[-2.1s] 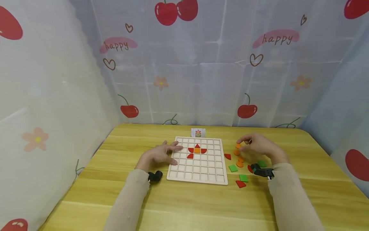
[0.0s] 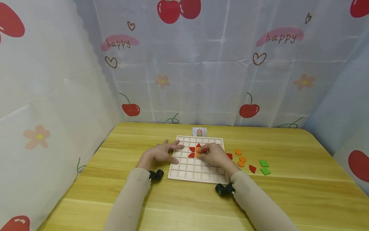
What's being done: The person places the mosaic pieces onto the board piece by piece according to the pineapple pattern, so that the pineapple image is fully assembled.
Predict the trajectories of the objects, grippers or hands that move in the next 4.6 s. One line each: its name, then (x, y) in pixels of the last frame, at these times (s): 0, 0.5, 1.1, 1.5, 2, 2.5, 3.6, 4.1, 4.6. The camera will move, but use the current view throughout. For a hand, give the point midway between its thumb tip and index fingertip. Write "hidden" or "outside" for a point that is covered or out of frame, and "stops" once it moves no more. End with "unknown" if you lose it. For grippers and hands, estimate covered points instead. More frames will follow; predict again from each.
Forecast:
right hand: (199, 155) (203, 152) (226, 145) (232, 150) (230, 156) (232, 156) (229, 155) (234, 157) (234, 158)

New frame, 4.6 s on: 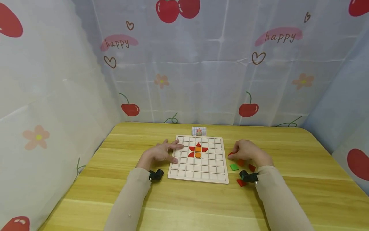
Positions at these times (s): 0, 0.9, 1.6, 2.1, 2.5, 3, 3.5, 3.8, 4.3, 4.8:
red quarter-circle mosaic piece: (231, 153) (226, 149) (206, 151) (205, 154) stops
right hand: (233, 157) (226, 152) (207, 153) (206, 156) (206, 155) (205, 155) (216, 148) (236, 149) (243, 157) (244, 159)

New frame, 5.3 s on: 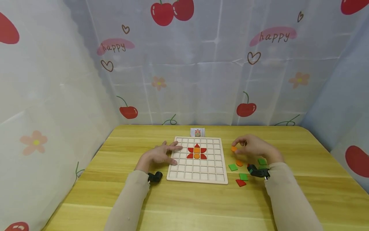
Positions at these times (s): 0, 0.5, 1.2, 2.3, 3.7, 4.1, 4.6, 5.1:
orange round mosaic piece: (234, 149) (209, 149) (191, 159) stops
green square mosaic piece: (262, 162) (262, 162) (262, 162) (262, 162) (262, 162) (262, 162) (262, 161) (242, 149)
right hand: (234, 150) (211, 151) (191, 161) (201, 156) (264, 156) (266, 162) (265, 161) (244, 150)

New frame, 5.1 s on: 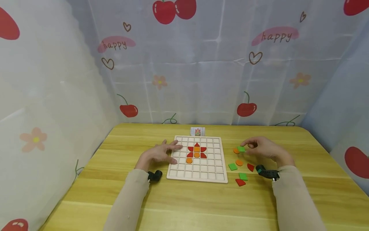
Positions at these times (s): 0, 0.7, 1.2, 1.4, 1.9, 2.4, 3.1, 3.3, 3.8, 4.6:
green square mosaic piece: (242, 149) (209, 150) (199, 158) (198, 159) stops
right hand: (244, 150) (212, 152) (202, 160) (201, 161) (201, 161) (203, 158) (229, 143) (234, 144) (236, 152) (230, 150)

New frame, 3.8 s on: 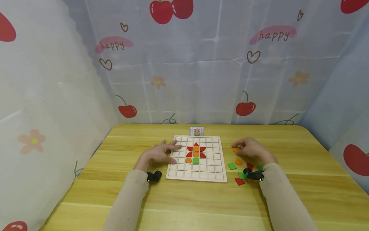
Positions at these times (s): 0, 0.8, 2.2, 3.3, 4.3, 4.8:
orange round mosaic piece: (236, 150) (228, 148) (203, 161) stops
right hand: (235, 151) (229, 149) (205, 160) (244, 154) (266, 168) (266, 169)

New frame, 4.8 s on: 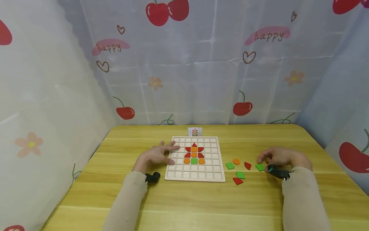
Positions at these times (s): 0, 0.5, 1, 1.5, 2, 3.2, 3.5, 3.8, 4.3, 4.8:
green square mosaic piece: (260, 167) (252, 160) (240, 147) (215, 144) (193, 155) (186, 167) stops
right hand: (263, 168) (256, 161) (244, 148) (218, 145) (196, 158) (190, 166) (200, 160) (214, 156) (232, 155) (237, 161)

